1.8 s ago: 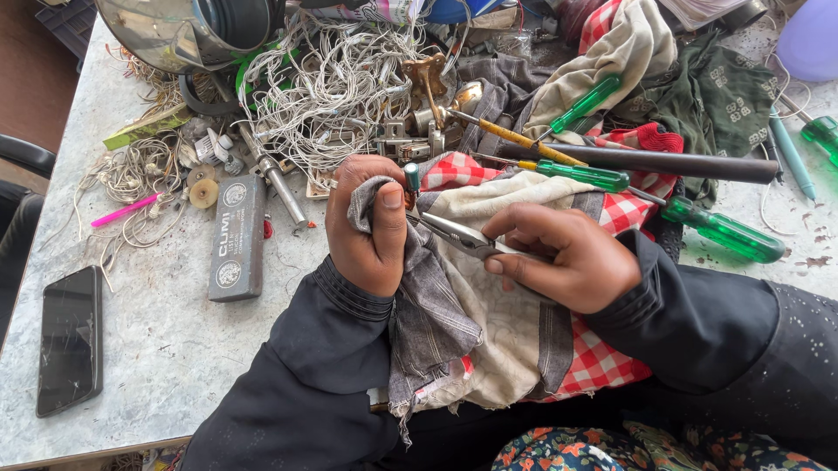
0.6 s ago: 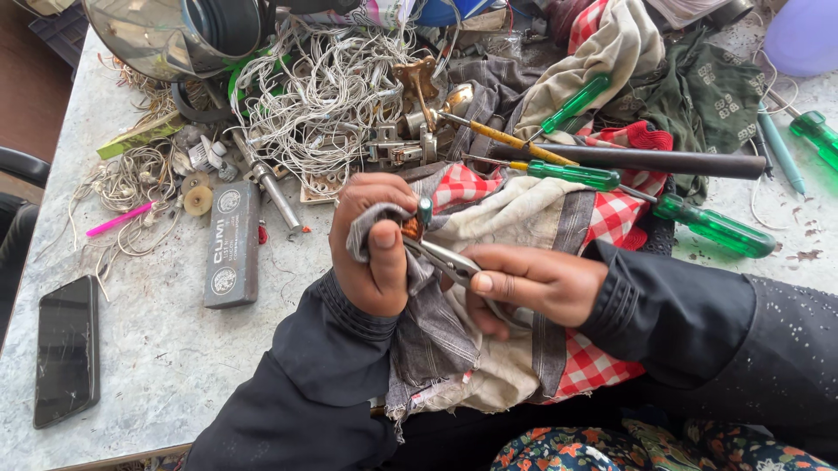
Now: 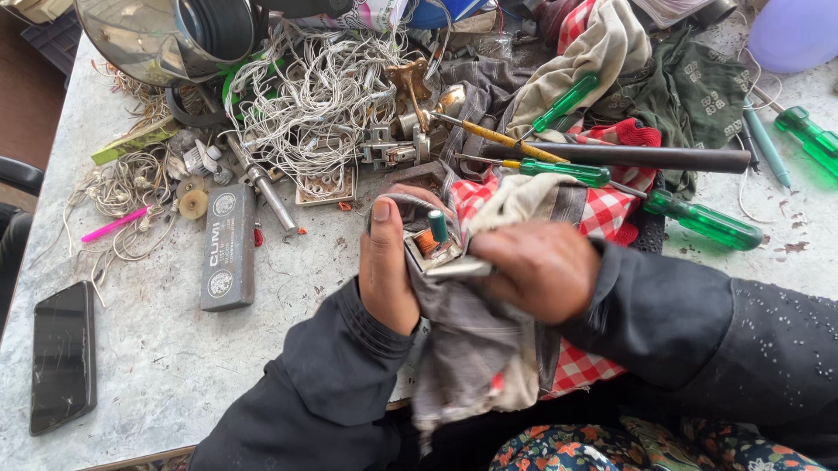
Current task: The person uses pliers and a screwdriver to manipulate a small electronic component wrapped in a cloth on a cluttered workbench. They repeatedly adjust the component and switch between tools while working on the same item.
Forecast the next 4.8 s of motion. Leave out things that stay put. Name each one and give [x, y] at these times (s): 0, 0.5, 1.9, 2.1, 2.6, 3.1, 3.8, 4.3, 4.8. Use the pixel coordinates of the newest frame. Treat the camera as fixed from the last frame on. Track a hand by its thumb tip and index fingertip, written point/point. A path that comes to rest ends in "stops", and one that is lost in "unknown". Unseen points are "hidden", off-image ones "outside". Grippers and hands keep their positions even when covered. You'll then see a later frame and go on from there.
small motor component with teal shaft: [429, 243] [389, 198] [417, 170] [406, 167] [409, 166] [429, 177] stops
beige, grey and red checked cloth: [498, 321] [494, 307] [515, 286] [511, 282] [518, 275] [511, 284] [505, 284] stops
metal long-nose pliers: [465, 267] [452, 244] [516, 256] stops
hammer with dark handle: [611, 156] [611, 156] [597, 145] [590, 142] [650, 42] [597, 18] [548, 129] [659, 39] [580, 135]
long screwdriver with yellow-wrapped shaft and green handle: [600, 179] [600, 179] [600, 179] [600, 179] [616, 87] [573, 160] stops
left hand: [373, 199]/[439, 210] [323, 181]/[396, 177] [419, 176]/[410, 142] [415, 174]/[400, 145] [424, 181]/[391, 149] [431, 204]/[419, 157] stops
right hand: [477, 281]/[482, 260] [476, 270]/[470, 242] [653, 141]/[643, 124] [632, 159]/[620, 126] [689, 102]/[703, 33] [691, 23]/outside [629, 199]/[607, 133] [679, 166]/[676, 90] [597, 178]/[579, 121]

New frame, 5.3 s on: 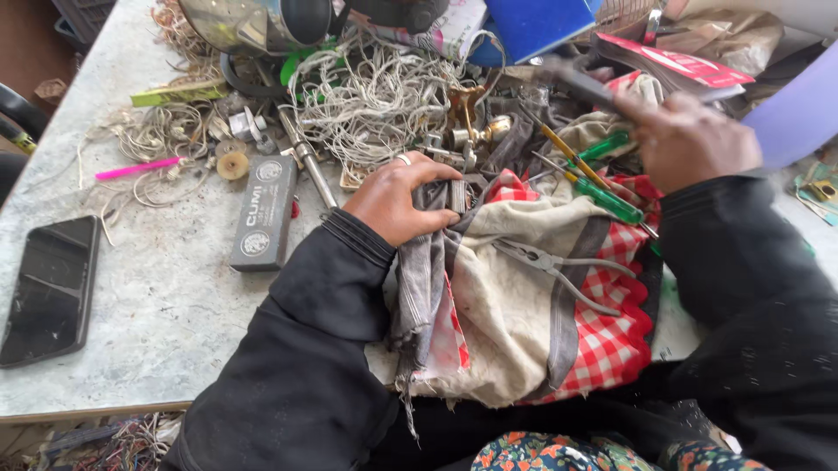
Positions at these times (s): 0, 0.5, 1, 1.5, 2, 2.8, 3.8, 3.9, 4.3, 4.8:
small motor component with teal shaft: [460, 195] [495, 203] [492, 244] [426, 183] [418, 193] [433, 188] [439, 187] [436, 183] [429, 190] [414, 189]
beige, grey and red checked cloth: [511, 298] [505, 309] [512, 325] [521, 297] [515, 295] [524, 279] [525, 274] [525, 274] [528, 278] [523, 272]
hammer with dark handle: [596, 92] [628, 141] stops
long screwdriver with yellow-wrapped shaft and green handle: [622, 203] [622, 203] [622, 203] [605, 225] [717, 315] [541, 322] [541, 325] [538, 323] [505, 336] [487, 320]
left hand: [451, 218]/[457, 176] [485, 236]/[487, 170] [482, 258]/[486, 218] [387, 163]/[421, 160] [389, 165]/[419, 166] [402, 144]/[429, 168] [417, 155]/[430, 174] [416, 157]/[427, 175] [402, 163]/[415, 178] [380, 162]/[404, 176]
right hand: [636, 131]/[622, 105] [503, 239]/[504, 168] [503, 250]/[483, 202] [639, 284]/[659, 260] [630, 348]/[649, 312] [578, 409]/[574, 346] [596, 429]/[580, 356] [593, 431]/[575, 357] [517, 394]/[505, 331] [498, 379]/[490, 308]

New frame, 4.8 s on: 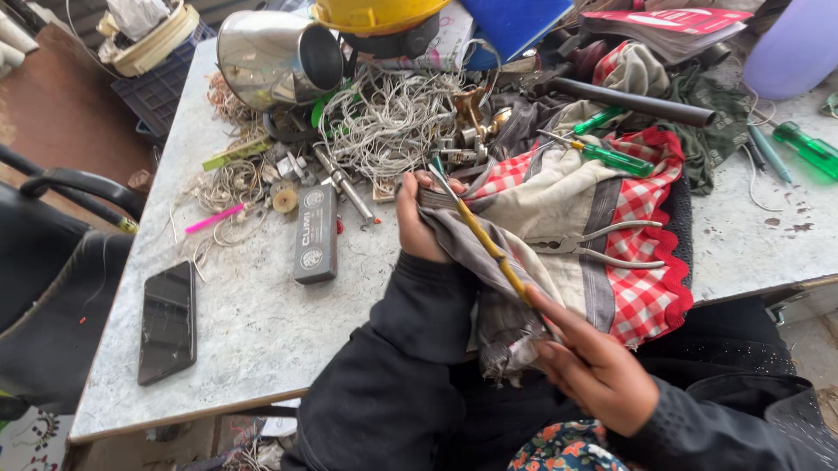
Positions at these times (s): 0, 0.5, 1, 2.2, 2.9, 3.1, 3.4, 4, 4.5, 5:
small motor component with teal shaft: [439, 192] [445, 193] [448, 199] [402, 202] [406, 192] [436, 196] [400, 191] [382, 195] [382, 187] [409, 177]
beige, grey and red checked cloth: [557, 249] [559, 252] [558, 256] [539, 243] [541, 242] [540, 251] [531, 245] [521, 238] [524, 245] [522, 252]
long screwdriver with yellow-wrapped shaft and green handle: [524, 294] [552, 316] [558, 313] [482, 329] [502, 301] [554, 296] [515, 298] [474, 302] [546, 311] [645, 159]
left hand: [405, 175]/[428, 183] [411, 166]/[432, 185] [421, 169]/[435, 189] [358, 183]/[385, 193] [379, 168]/[396, 177] [405, 172]/[420, 185] [365, 162]/[381, 183] [336, 177]/[363, 192] [339, 162]/[362, 172] [349, 156]/[395, 157]
right hand: [551, 356]/[531, 290] [580, 373]/[554, 306] [593, 374]/[556, 310] [493, 379]/[481, 327] [526, 356]/[507, 304] [597, 344]/[555, 290] [539, 342]/[507, 288] [496, 363]/[480, 309] [602, 363]/[575, 318] [669, 179]/[662, 144]

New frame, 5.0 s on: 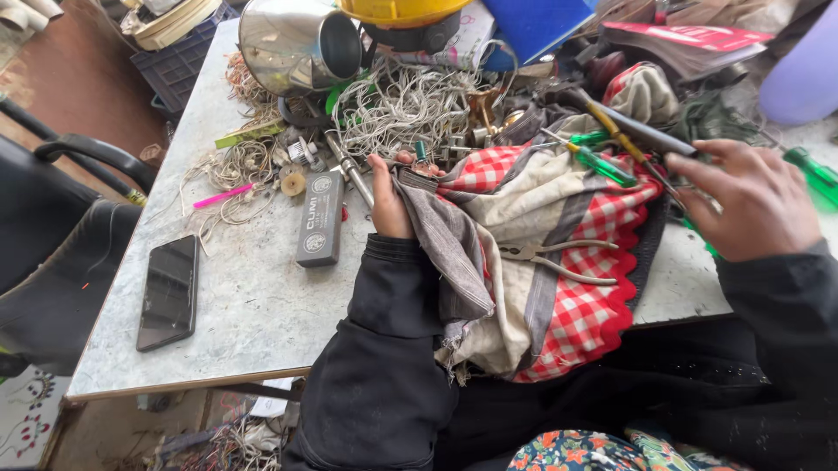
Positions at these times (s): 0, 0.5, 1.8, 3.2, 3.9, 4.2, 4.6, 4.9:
small motor component with teal shaft: [419, 171] [420, 189] [445, 201] [462, 217] [469, 220] [456, 219] stops
beige, grey and red checked cloth: [524, 255] [526, 254] [532, 256] [541, 245] [552, 241] stops
metal long-nose pliers: [533, 255] [533, 255] [597, 249] [523, 268] [547, 248] [531, 253] [528, 257] [530, 265]
long screwdriver with yellow-wrapped shaft and green handle: [655, 173] [669, 192] stops
left hand: [362, 145]/[407, 150] [372, 157]/[405, 176] [393, 161]/[432, 185] [415, 169]/[450, 202] [438, 182]/[453, 213] [423, 172]/[439, 205] [417, 168]/[437, 202] [417, 168]/[437, 202]
right hand: [677, 195]/[673, 159] [755, 283]/[762, 256] [597, 268]/[582, 250] [521, 298]/[503, 319] [547, 278]/[514, 298] [529, 278]/[489, 297] [545, 284]/[481, 280] [615, 259]/[480, 306]

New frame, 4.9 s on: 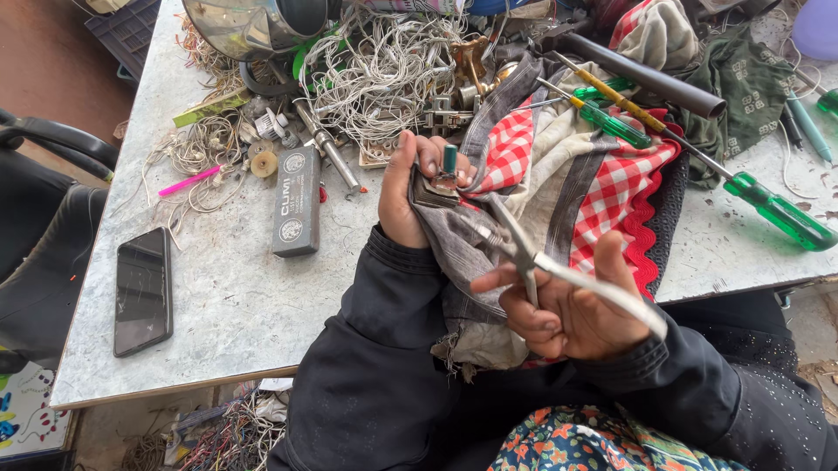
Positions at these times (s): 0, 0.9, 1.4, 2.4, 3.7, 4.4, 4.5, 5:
small motor component with teal shaft: [440, 187] [450, 202] [446, 204] [443, 202] [461, 202] [464, 198] [462, 196] [470, 187]
beige, grey and red checked cloth: [550, 209] [553, 214] [555, 211] [549, 219] [551, 218] [549, 220] [550, 218] [555, 225]
metal long-nose pliers: [529, 259] [503, 267] [493, 242] [498, 248] [502, 261] [506, 247] [501, 242] [528, 235]
left hand: [398, 134]/[424, 172] [416, 151]/[440, 191] [394, 151]/[424, 189] [392, 141]/[425, 191] [402, 148]/[448, 188] [408, 157]/[450, 185] [406, 156]/[448, 184] [403, 148]/[444, 175]
right hand: [626, 228]/[477, 285] [519, 279]/[487, 290] [495, 269]/[497, 254] [503, 275]/[501, 261] [503, 293]/[496, 300] [494, 277]/[508, 286] [498, 272]/[509, 277] [540, 268]/[535, 256]

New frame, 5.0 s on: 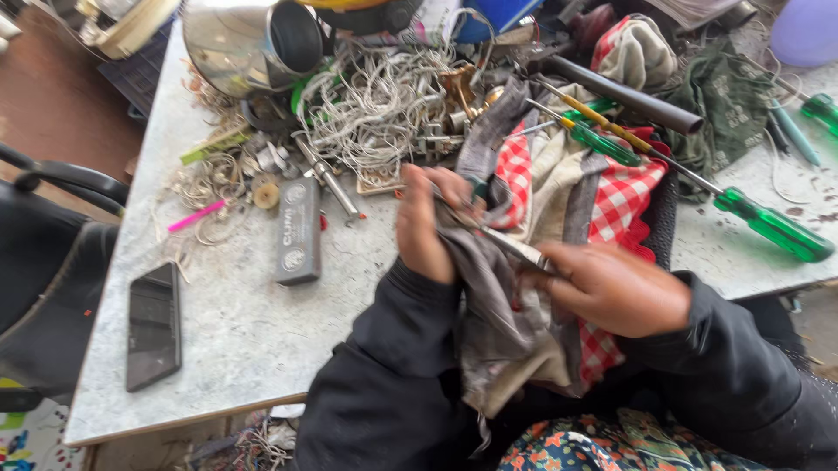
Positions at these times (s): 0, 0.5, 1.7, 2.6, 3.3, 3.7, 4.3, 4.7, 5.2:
small motor component with teal shaft: [465, 209] [429, 189] [422, 190] [424, 187] [421, 187] [423, 185] [372, 188] [369, 187] [416, 200]
beige, grey and red checked cloth: [550, 242] [534, 260] [530, 253] [530, 252] [530, 252] [531, 252] [516, 238] [513, 239] [524, 255]
metal long-nose pliers: [524, 253] [577, 244] stops
long screwdriver with yellow-wrapped shaft and green handle: [681, 167] [664, 158] [568, 306] [567, 302] [564, 302] [562, 297] [479, 323] [480, 318] [573, 295]
left hand: [398, 175]/[439, 198] [371, 158]/[414, 178] [371, 155]/[406, 180] [373, 153]/[407, 176] [372, 157]/[404, 177] [378, 156]/[404, 176] [318, 177]/[350, 185] [314, 173]/[350, 182] [338, 141]/[400, 185]
right hand: [539, 285]/[533, 272] [679, 201]/[706, 183] [641, 392]/[606, 320] [647, 390]/[613, 326] [647, 392]/[614, 327] [638, 388]/[610, 325] [517, 409]/[499, 332] [518, 388]/[501, 325] [678, 385]/[633, 314]

